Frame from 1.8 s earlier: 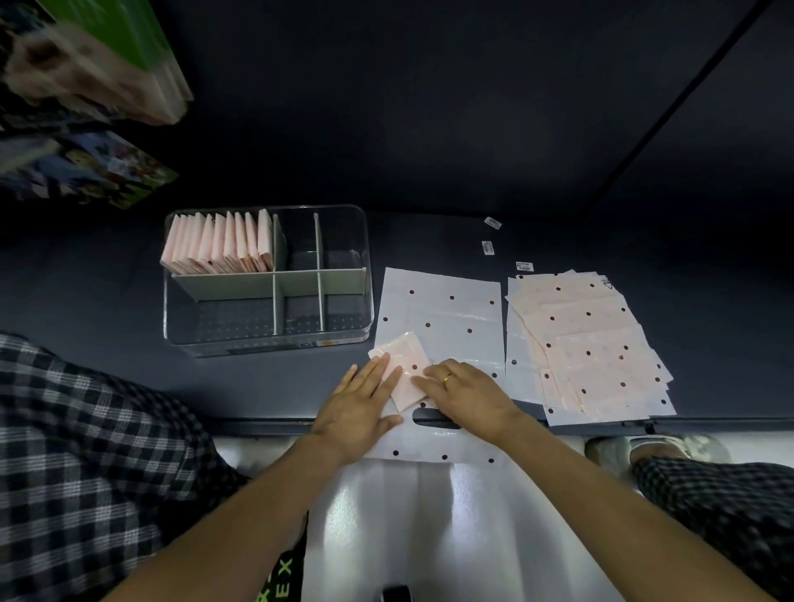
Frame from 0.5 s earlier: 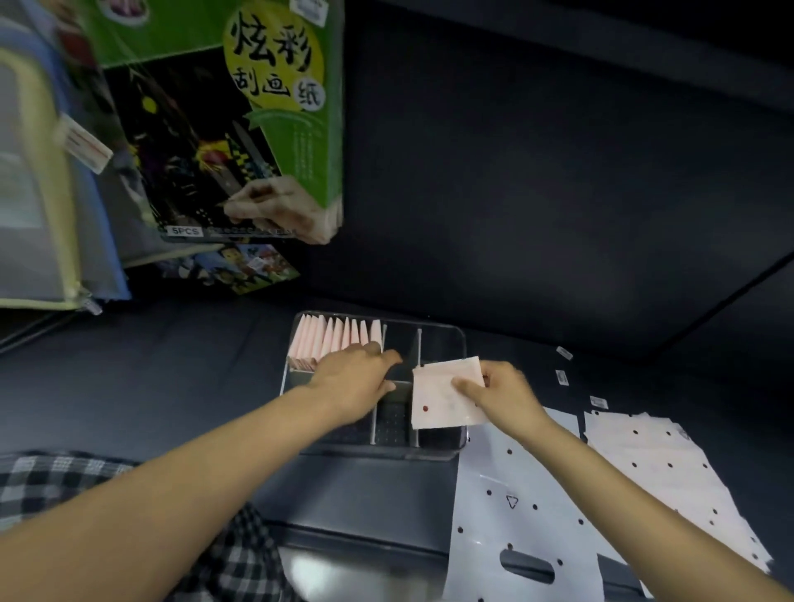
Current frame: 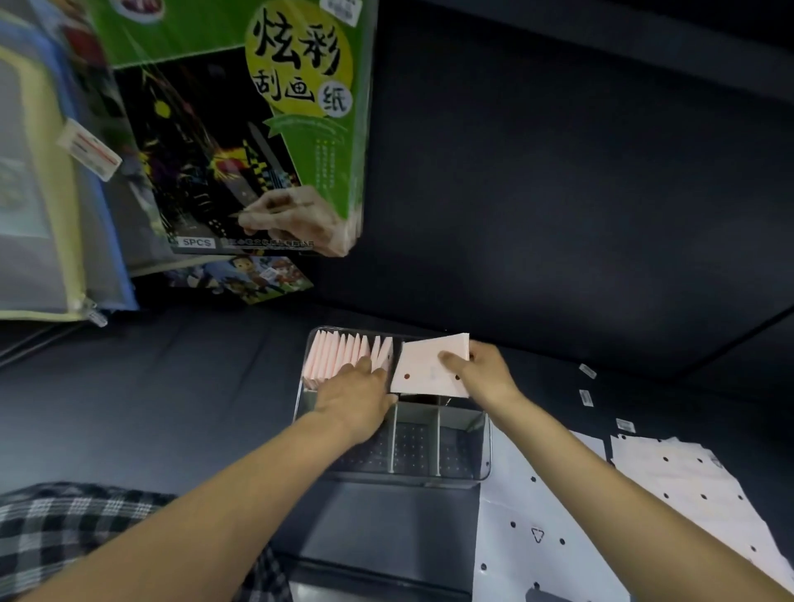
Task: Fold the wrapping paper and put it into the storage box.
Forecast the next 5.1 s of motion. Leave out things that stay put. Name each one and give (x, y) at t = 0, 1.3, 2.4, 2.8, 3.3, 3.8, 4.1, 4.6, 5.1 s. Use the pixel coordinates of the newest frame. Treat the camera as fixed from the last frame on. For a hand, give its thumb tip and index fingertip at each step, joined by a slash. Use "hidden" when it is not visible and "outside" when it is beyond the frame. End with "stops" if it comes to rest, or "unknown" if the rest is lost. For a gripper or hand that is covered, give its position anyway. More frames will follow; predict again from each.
pink dotted wrapping bag: (540, 528) (540, 528) (566, 520) (555, 504) (548, 501) (549, 501) (546, 500) (561, 538) (542, 529)
left hand: (395, 390)/(381, 373) (481, 458)/(483, 438) (547, 521)/(553, 507) (551, 545)/(555, 519) (525, 598)/(535, 539) (501, 572)/(494, 530) (510, 569)/(508, 519) (533, 510)/(536, 491) (549, 589)/(544, 521)
right hand: (443, 352)/(438, 351) (519, 490)/(515, 487) (627, 538)/(631, 548) (627, 471)/(619, 469) outside/(552, 553) (615, 589)/(614, 568) (615, 575)/(612, 566) (625, 529)/(624, 531) (602, 516)/(602, 498)

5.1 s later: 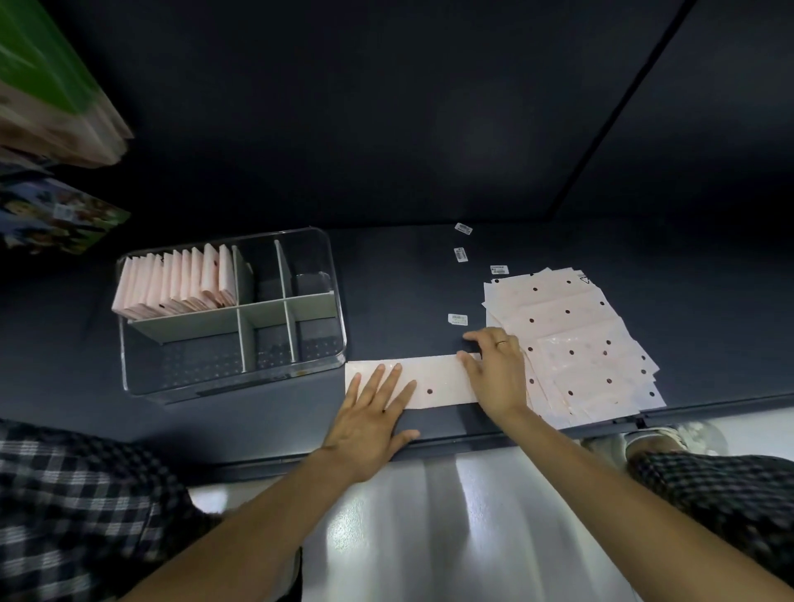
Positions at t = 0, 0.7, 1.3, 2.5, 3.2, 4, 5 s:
pink dotted wrapping bag: (419, 381) (421, 383) (414, 384) (411, 375) (412, 374) (299, 335) (214, 246)
left hand: (417, 426)/(412, 374) (403, 438)/(416, 395) (425, 428)/(420, 408) (416, 446)/(423, 394) (407, 441)/(405, 391) (273, 324)/(268, 322) (214, 300)/(223, 285)
right hand: (466, 354)/(468, 339) (476, 401)/(468, 367) (441, 432)/(441, 430) (427, 406)/(416, 387) (451, 422)/(434, 401) (315, 323)/(328, 335) (199, 243)/(233, 259)

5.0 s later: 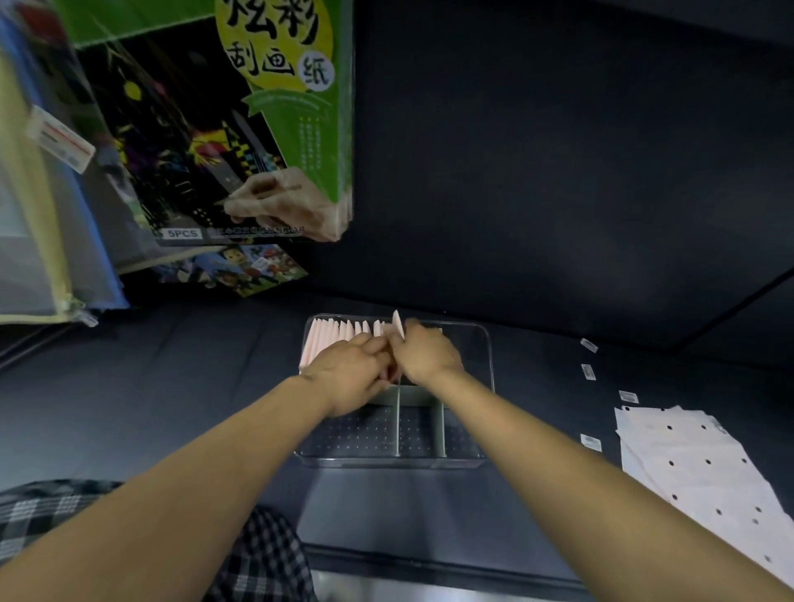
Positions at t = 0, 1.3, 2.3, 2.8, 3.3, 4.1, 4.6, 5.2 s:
pink dotted wrapping bag: (713, 503) (706, 515) (552, 501) (541, 497) (524, 494) (525, 500) stops
left hand: (390, 378)/(393, 363) (506, 519)/(504, 463) (553, 559)/(554, 551) (515, 507)/(514, 511) (549, 544)/(541, 503) outside/(562, 537) (519, 596)/(514, 537) (512, 579)/(513, 559)
right hand: (388, 322)/(401, 339) (698, 553)/(693, 530) (550, 543)/(547, 545) (616, 540)/(613, 526) (581, 500)/(612, 522) (568, 590)/(558, 531) (588, 567)/(593, 548) (625, 551)/(619, 559)

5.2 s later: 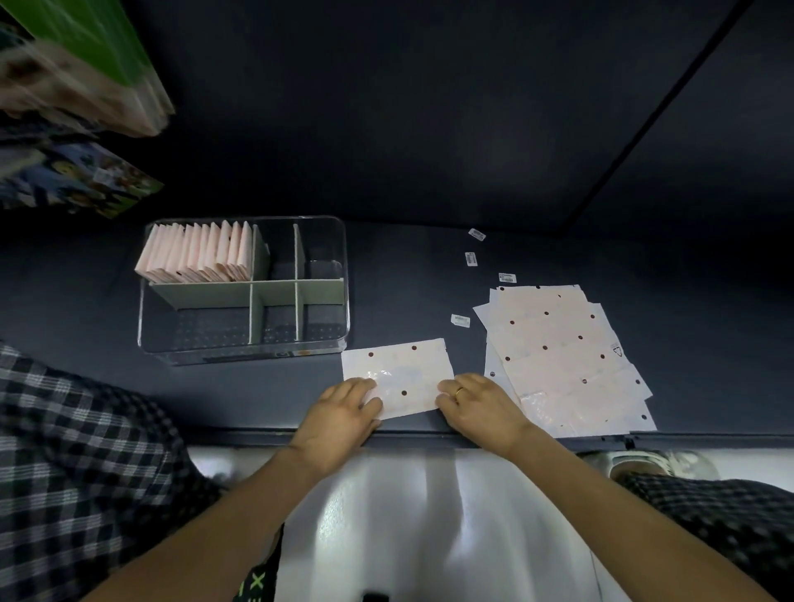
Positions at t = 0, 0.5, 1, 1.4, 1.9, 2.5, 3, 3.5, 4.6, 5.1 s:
pink dotted wrapping bag: (398, 379) (402, 377) (402, 369) (402, 371) (402, 369) (403, 370) (412, 382) stops
left hand: (368, 437)/(364, 420) (380, 407)/(379, 399) (367, 375)/(357, 354) (416, 413)/(410, 358) (402, 424)/(404, 370) (402, 425)/(403, 369) (398, 428)/(403, 411) (397, 384)/(392, 387) (431, 456)/(437, 400) (415, 387)/(403, 385)
right hand: (471, 404)/(461, 410) (447, 399)/(440, 395) (439, 355)/(460, 369) (439, 351)/(460, 365) (396, 396)/(394, 360) (452, 376)/(443, 360) (411, 433)/(411, 426) (420, 390)/(430, 401) (423, 349)/(414, 341) (423, 355)/(417, 339)

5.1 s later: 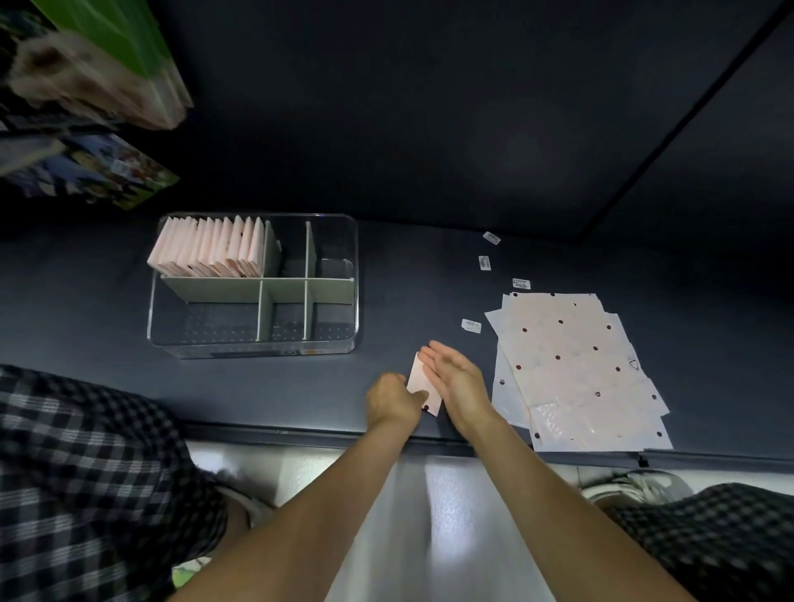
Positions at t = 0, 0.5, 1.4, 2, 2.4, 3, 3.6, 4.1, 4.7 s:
pink dotted wrapping bag: (424, 384) (387, 361) (281, 305) (278, 316) stops
pink dotted wrapping bag: (576, 370) (576, 370) (576, 370) (576, 370) (576, 370) (582, 374) (572, 375) (433, 408) (407, 396)
left hand: (422, 391)/(410, 389) (375, 347)/(379, 343) (245, 325)/(249, 317) (268, 335)/(269, 322) (379, 383)/(385, 368) (388, 422)/(395, 392) (420, 439)/(429, 405) (403, 419)/(403, 427) (364, 381)/(355, 372)
right hand: (431, 359)/(426, 343) (396, 353)/(392, 358) (269, 315)/(274, 324) (362, 333)/(353, 326) (543, 409)/(564, 382) (542, 394)/(531, 394) (523, 403)/(517, 412) (425, 450)/(421, 418) (456, 397)/(458, 398)

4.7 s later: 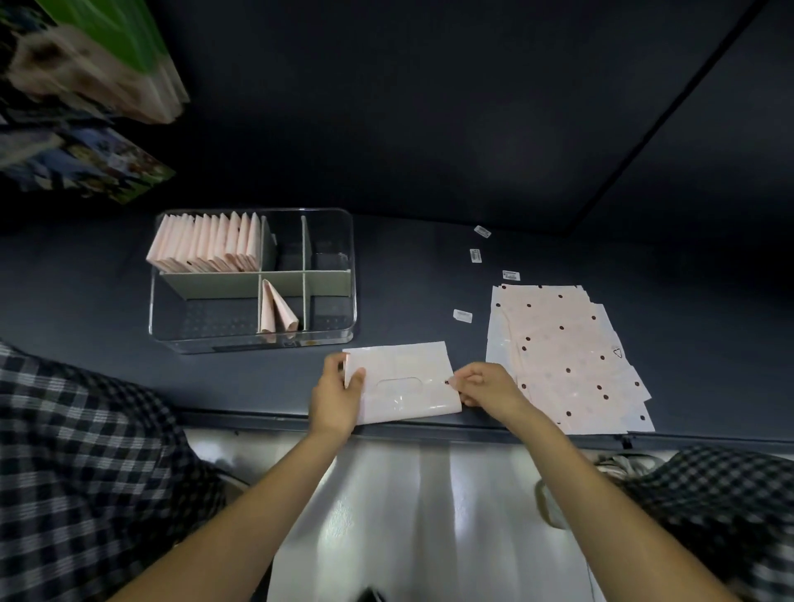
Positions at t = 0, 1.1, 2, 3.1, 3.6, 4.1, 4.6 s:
left hand: (358, 369)/(350, 361) (389, 452)/(397, 397) (369, 386)/(358, 349) (409, 418)/(414, 367) (408, 412)/(404, 373) (389, 400)/(392, 397) (385, 407)/(381, 388)
right hand: (448, 384)/(450, 384) (424, 446)/(427, 412) (449, 371)/(449, 377) (433, 389)/(437, 354) (458, 402)/(450, 389) (403, 409)/(408, 379) (413, 374)/(419, 383)

